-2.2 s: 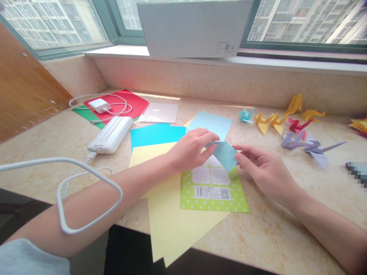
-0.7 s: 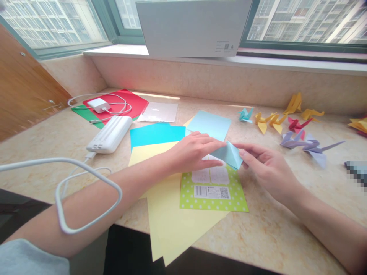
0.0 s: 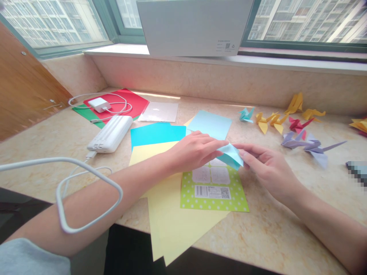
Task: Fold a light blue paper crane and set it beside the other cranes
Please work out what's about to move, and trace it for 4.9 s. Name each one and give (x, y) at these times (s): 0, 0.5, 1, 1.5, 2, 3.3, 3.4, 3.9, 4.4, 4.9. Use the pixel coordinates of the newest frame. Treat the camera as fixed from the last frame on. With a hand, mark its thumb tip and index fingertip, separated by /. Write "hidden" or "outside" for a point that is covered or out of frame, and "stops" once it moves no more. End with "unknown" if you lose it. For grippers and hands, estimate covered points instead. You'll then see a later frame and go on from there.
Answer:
light blue folded origami paper: (231, 156) (230, 156) (231, 157) (227, 161) (226, 162) (225, 160) (226, 159) (223, 156) (226, 151) (226, 147)
left hand: (222, 155)/(227, 147) (220, 156)/(228, 148) (223, 155)/(227, 149) (218, 156)/(226, 148) (216, 153)/(227, 149) (221, 154)/(232, 151) (224, 155)/(233, 152) (226, 153)/(233, 146) (221, 146)/(232, 145) (216, 138)/(226, 137)
right hand: (238, 151)/(230, 148) (239, 152)/(230, 148) (238, 152)/(229, 148) (235, 158)/(227, 152) (236, 159)/(228, 153) (237, 166)/(225, 153) (239, 164)/(227, 150) (241, 163)/(230, 155) (240, 160)/(229, 151) (239, 161)/(230, 149)

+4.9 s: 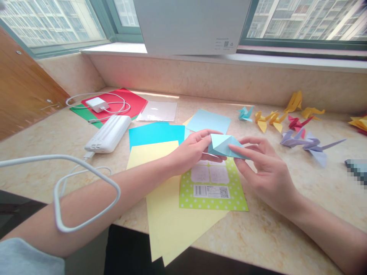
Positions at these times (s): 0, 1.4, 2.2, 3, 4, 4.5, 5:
light blue folded origami paper: (225, 147) (225, 148) (230, 159) (226, 159) (221, 157) (221, 157) (222, 160)
left hand: (215, 137)/(224, 137) (221, 133)/(227, 138) (232, 163)/(235, 145) (227, 150)/(223, 156) (221, 149)/(220, 151) (221, 149)/(222, 149) (221, 153)/(222, 155)
right hand: (238, 160)/(229, 148) (238, 158)/(229, 147) (240, 157)/(236, 144) (234, 157)/(228, 156) (231, 155)/(227, 156) (234, 152)/(225, 151) (236, 151)/(233, 148)

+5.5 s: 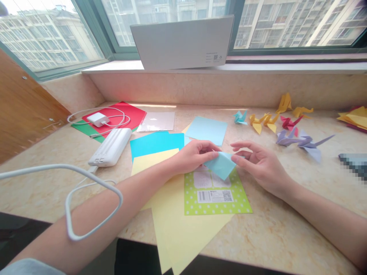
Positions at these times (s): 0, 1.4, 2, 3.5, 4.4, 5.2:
light blue folded origami paper: (222, 165) (223, 151) (228, 152) (222, 158) (219, 171) (226, 161)
left hand: (221, 155)/(222, 155) (215, 139)/(213, 130) (230, 161)/(230, 141) (217, 162)/(218, 165) (219, 180)/(219, 174) (227, 160)/(225, 159)
right hand: (233, 157)/(231, 147) (242, 154)/(237, 154) (240, 155)/(237, 157) (240, 164)/(230, 166) (230, 171)/(224, 170) (233, 158)/(230, 148)

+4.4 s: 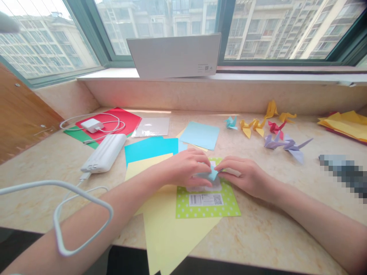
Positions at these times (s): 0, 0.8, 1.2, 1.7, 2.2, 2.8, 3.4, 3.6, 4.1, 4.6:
light blue folded origami paper: (210, 175) (217, 165) (216, 166) (216, 170) (216, 171) (220, 162) (220, 162) (221, 166) (220, 166) (219, 172)
left hand: (211, 183)/(211, 178) (217, 163)/(216, 163) (218, 163)/(218, 163) (218, 163)/(215, 169) (218, 160)/(214, 167) (225, 169)/(221, 172) (224, 170)/(223, 172) (226, 172)/(227, 170) (223, 166)/(224, 169) (223, 167)/(219, 173)
right hand: (221, 174)/(215, 173) (223, 162)/(221, 153) (221, 165)/(217, 156) (220, 166)/(218, 161) (220, 166)/(218, 158) (226, 159)/(228, 141) (226, 161)/(227, 140) (222, 167)/(216, 151) (223, 167)/(215, 164) (223, 166)/(223, 165)

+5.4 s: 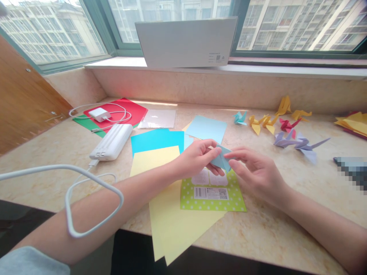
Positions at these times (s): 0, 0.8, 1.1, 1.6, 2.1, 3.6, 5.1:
light blue folded origami paper: (222, 158) (224, 159) (224, 160) (223, 160) (224, 171) (227, 153) (225, 154)
left hand: (227, 149)/(223, 157) (228, 153)/(222, 159) (228, 153)/(219, 160) (228, 155)/(220, 158) (229, 159)/(221, 167) (231, 156)/(230, 141) (215, 161)/(231, 138)
right hand: (231, 164)/(224, 159) (225, 166)/(224, 153) (227, 163)/(223, 152) (228, 162)/(220, 152) (228, 162)/(228, 174) (233, 158)/(227, 141) (240, 163)/(231, 153)

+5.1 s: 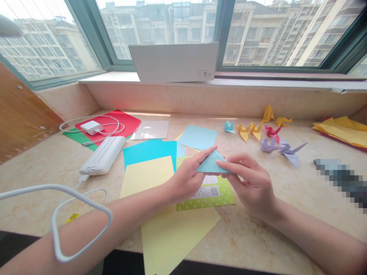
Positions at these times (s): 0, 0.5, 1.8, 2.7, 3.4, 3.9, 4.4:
light blue folded origami paper: (214, 163) (211, 161) (214, 163) (212, 155) (216, 167) (216, 170) (212, 172)
left hand: (205, 170)/(219, 148) (216, 171)/(216, 145) (212, 162)/(214, 161) (215, 168)/(216, 147) (221, 175)/(218, 164) (216, 176)/(215, 171) (218, 180)/(215, 166)
right hand: (228, 171)/(218, 163) (223, 168)/(214, 160) (221, 168)/(214, 153) (215, 166)/(209, 146) (223, 179)/(216, 158) (227, 173)/(222, 155) (227, 172)/(232, 151)

